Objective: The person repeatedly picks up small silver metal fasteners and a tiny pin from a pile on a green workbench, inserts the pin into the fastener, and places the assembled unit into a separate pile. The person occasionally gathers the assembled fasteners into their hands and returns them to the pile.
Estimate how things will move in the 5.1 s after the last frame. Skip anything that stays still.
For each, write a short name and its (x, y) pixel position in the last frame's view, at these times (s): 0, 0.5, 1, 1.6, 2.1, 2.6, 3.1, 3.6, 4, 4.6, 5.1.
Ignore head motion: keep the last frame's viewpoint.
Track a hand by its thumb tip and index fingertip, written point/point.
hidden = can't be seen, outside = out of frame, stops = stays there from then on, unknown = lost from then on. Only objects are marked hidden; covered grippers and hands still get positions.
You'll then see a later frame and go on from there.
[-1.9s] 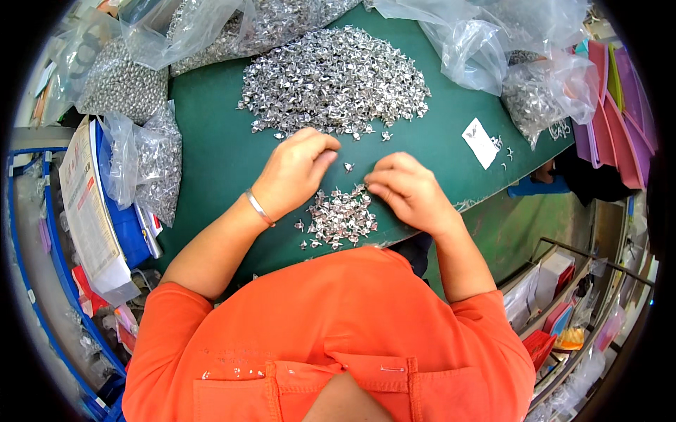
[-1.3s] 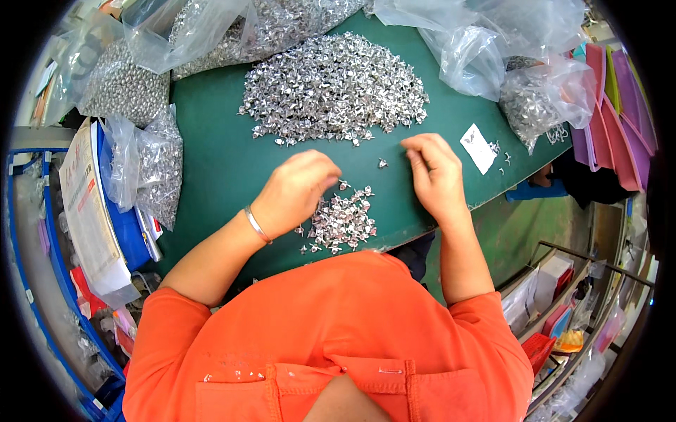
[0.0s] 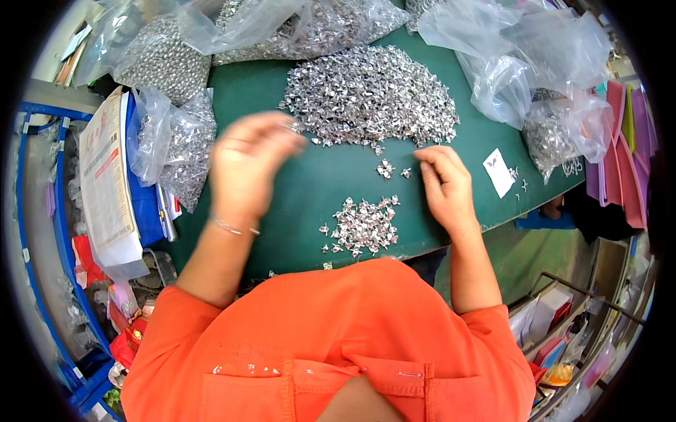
left hand: (277, 137)/(274, 121) (158, 121)/(156, 110) (364, 165)/(370, 160) (374, 178)/(376, 172) (369, 182)/(373, 173) (368, 184)/(372, 174) (337, 161)/(344, 155) (354, 174)/(356, 160) (355, 173)/(357, 164) (360, 185)/(362, 177) (360, 193)/(362, 187)
right hand: (423, 164)/(416, 156) (405, 188)/(404, 182) (406, 171)/(408, 162) (388, 173)/(393, 164) (380, 178)/(381, 166) (386, 174)/(384, 164) (431, 177)/(431, 171) (410, 170)/(410, 161) (410, 178)/(411, 173) (405, 178)/(406, 170) (393, 174)/(392, 166)

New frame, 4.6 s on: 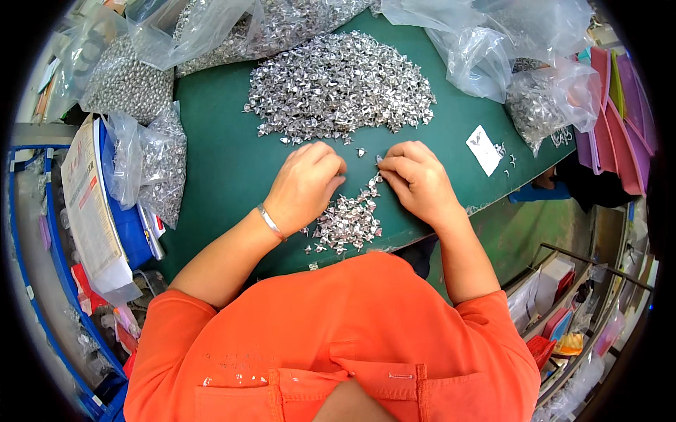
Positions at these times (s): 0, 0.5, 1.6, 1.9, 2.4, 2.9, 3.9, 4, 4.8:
handful of silver fasteners: (346, 223) (346, 223) (340, 223) (302, 208) (287, 198) (282, 191) (271, 159) (279, 164) (301, 200)
left hand: (340, 179)/(340, 171) (340, 188)/(341, 181) (321, 245)/(327, 198) (306, 213)/(290, 193) (266, 173)/(295, 162) (253, 170)/(267, 148) (258, 127)/(268, 131) (266, 130)/(277, 133) (297, 166)/(308, 170)
right hand: (385, 168)/(386, 159) (373, 164)/(370, 157) (348, 256)/(347, 178) (307, 217)/(297, 194) (271, 196)/(270, 189) (321, 171)/(314, 160) (339, 154)/(329, 144) (340, 153)/(331, 142) (317, 167)/(315, 149)

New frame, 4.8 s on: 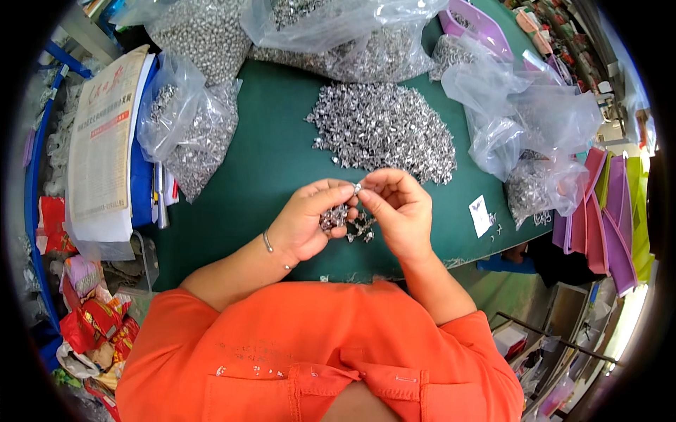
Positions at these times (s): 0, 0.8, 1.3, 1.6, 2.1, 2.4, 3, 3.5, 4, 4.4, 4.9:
handful of silver fasteners: (334, 216) (331, 206) (348, 180) (351, 181) (369, 191) (369, 195) (360, 195) outside hidden hidden hidden
small cluster of silver fasteners: (361, 226) (361, 226) (361, 226) (361, 226) (361, 226) (361, 226) (361, 226) (361, 226) (325, 236) (334, 248) (345, 261)
left hand: (343, 186)/(351, 193) (325, 174)/(350, 179) (343, 141)/(360, 137) (335, 125)/(359, 127) (363, 144)/(380, 112) (370, 153)/(397, 123) (355, 167)/(379, 163) outside (298, 77)/(304, 69) (297, 189)/(301, 177) (335, 188)/(346, 178)
right hand: (363, 193)/(367, 177) (388, 192)/(394, 178) (377, 167)/(351, 152) (380, 167)/(357, 153) (382, 165)/(363, 149) (386, 169)/(370, 154) (342, 182)/(349, 178) (414, 209)/(413, 199) (319, 258)/(319, 211) (331, 256)/(330, 246) (383, 205)/(368, 187)

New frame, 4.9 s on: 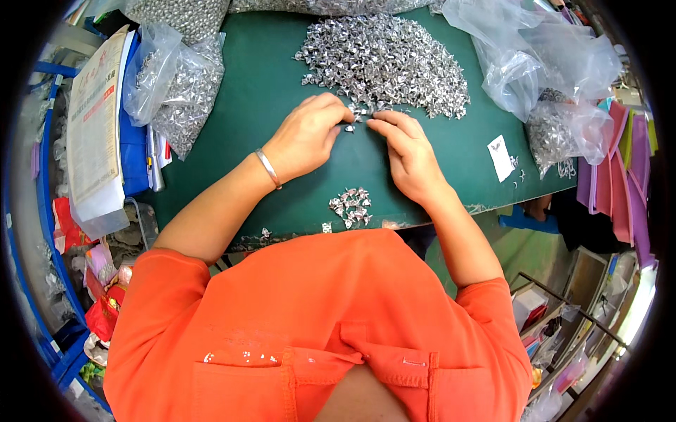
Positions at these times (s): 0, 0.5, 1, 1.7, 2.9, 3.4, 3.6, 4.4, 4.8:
left hand: (335, 127)/(346, 115) (326, 140)/(333, 133) (343, 147)/(350, 138) (342, 150)/(348, 141) (343, 184)/(350, 179) (354, 136)/(356, 129) (358, 153)/(359, 149) (349, 172)/(348, 166) (345, 123)/(349, 113)
right hand: (390, 143)/(371, 123) (394, 144)/(392, 136) (392, 153)/(389, 146) (370, 181)/(373, 174) (393, 150)/(392, 142) (404, 155)/(406, 149) (416, 148)/(417, 142) (374, 150)/(359, 130) (408, 138)/(401, 128)

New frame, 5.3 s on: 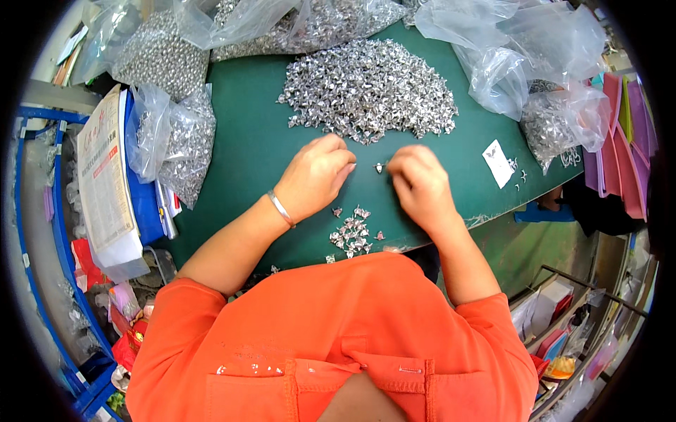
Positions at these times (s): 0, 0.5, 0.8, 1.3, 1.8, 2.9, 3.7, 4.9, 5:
left hand: (349, 165)/(352, 158) (341, 194)/(342, 191) (350, 156)/(358, 145) (342, 154)/(356, 145) (358, 176)/(359, 166) (350, 206)/(356, 200) (353, 142)/(359, 138) (356, 157)/(357, 151) (357, 159)/(359, 152)
right hand: (392, 171)/(393, 166) (377, 178)/(376, 172) (381, 161)/(366, 147) (373, 171)/(371, 162) (384, 178)/(384, 171) (391, 161)/(391, 153) (389, 205)/(387, 201) (393, 175)/(388, 167) (386, 160)/(383, 151)

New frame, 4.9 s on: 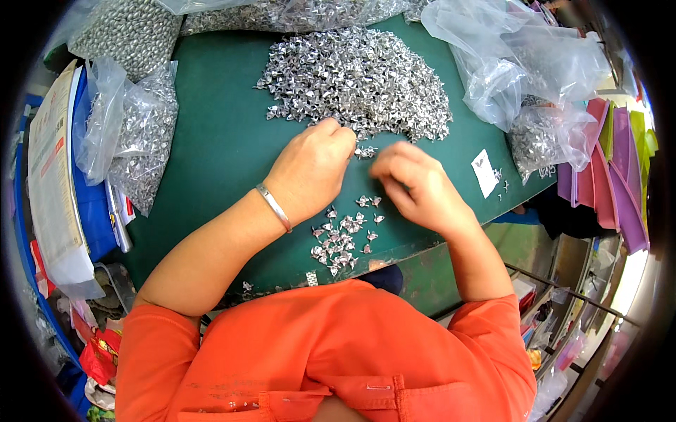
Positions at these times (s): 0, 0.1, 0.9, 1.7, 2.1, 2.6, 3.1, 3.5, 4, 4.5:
left hand: (340, 159)/(343, 152) (341, 161)/(345, 153) (342, 202)/(343, 193) (348, 160)/(353, 154) (328, 207)/(331, 203) (345, 167)/(353, 153) (338, 218)/(340, 206) (325, 194)/(325, 186) (338, 169)/(337, 159) (328, 160)/(333, 155)
right hand: (381, 182)/(377, 173) (375, 164)/(373, 155) (370, 202)/(373, 195) (372, 203)/(368, 195) (391, 155)/(383, 146) (389, 154)/(387, 144) (372, 157)/(374, 146) (358, 161)/(337, 147) (361, 166)/(358, 156) (365, 170)/(366, 160)

